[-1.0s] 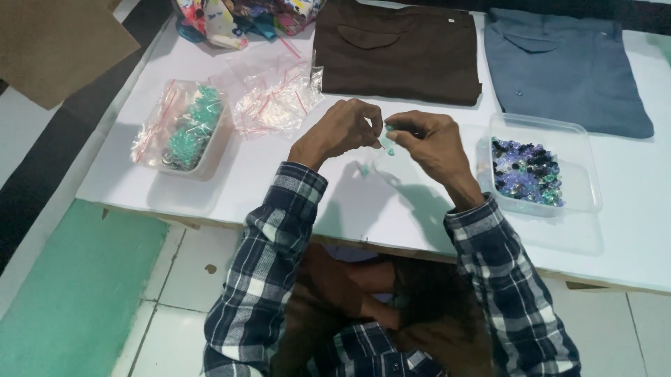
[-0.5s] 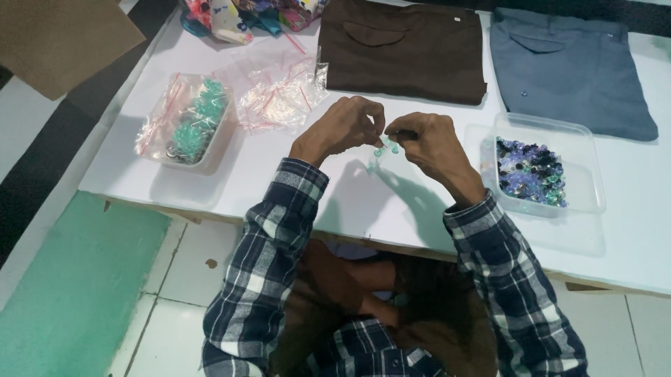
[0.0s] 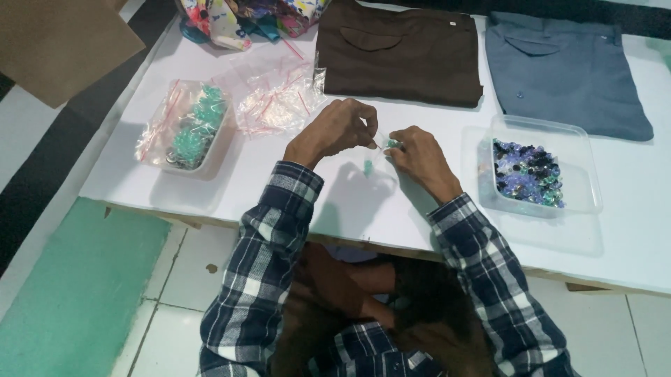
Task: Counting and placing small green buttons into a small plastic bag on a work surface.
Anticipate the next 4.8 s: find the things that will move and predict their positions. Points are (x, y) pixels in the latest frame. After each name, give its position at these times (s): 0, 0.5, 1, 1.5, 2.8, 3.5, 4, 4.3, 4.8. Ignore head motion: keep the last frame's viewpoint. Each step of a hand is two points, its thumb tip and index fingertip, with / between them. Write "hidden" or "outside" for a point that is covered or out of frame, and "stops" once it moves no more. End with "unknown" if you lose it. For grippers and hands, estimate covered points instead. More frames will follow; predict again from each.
small clear zip bag: (379, 155) (378, 153) (380, 151) (377, 150) (377, 133) (368, 132) (364, 120) (363, 117) (356, 114)
bunch of small green buttons: (392, 143) (390, 137) (388, 139) (368, 162) (378, 145) (366, 142) (366, 135) (368, 135) (364, 131)
left hand: (368, 145)/(375, 138) (373, 144)/(378, 135) (364, 143)/(369, 137) (362, 143)/(368, 137) (382, 132)/(371, 105) (379, 114)/(375, 113) (366, 101)/(365, 100) (358, 97)/(356, 96) (348, 93)/(345, 93)
right hand: (393, 149)/(392, 135) (398, 135)/(396, 122) (399, 125)/(394, 116) (395, 141)/(389, 132) (393, 126)/(387, 116) (378, 111)/(375, 112) (370, 113)/(365, 108) (367, 124)/(366, 115) (369, 126)/(367, 115)

